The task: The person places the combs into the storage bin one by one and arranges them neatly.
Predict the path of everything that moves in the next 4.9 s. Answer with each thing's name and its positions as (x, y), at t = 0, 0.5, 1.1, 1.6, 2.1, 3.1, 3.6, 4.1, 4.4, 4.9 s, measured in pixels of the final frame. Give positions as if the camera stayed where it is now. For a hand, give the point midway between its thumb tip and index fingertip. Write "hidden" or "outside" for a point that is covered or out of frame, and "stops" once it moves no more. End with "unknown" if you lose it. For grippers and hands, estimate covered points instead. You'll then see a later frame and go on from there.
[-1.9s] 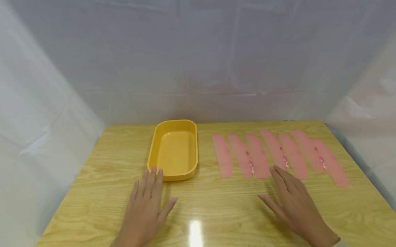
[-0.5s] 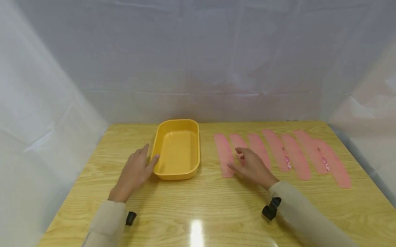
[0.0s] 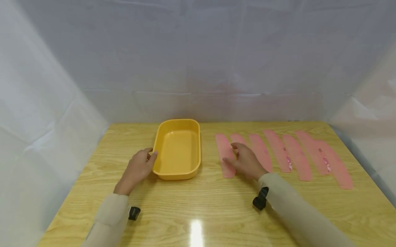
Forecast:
right hand: (222, 150) (220, 149) (217, 150) (217, 150) (216, 150) (215, 150) (214, 153) (216, 152) (218, 149) (220, 147)

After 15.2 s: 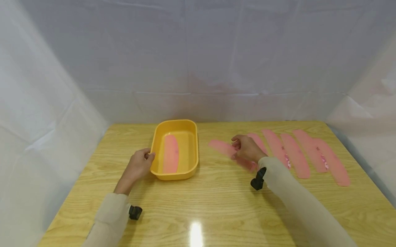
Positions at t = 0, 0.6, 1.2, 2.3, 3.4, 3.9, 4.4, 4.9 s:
pink comb with floral print: (233, 152) (232, 152) (229, 152) (227, 153) (227, 153) (227, 153) (226, 149) (223, 142)
right hand: (225, 147) (224, 148) (220, 149) (219, 151) (223, 148) (223, 147) (222, 142) (220, 137)

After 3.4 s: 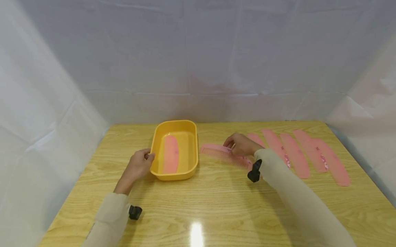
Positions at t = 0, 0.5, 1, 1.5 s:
pink comb with floral print: (226, 153) (226, 153) (225, 149) (223, 142)
right hand: (222, 148) (222, 147) (222, 142) (219, 137)

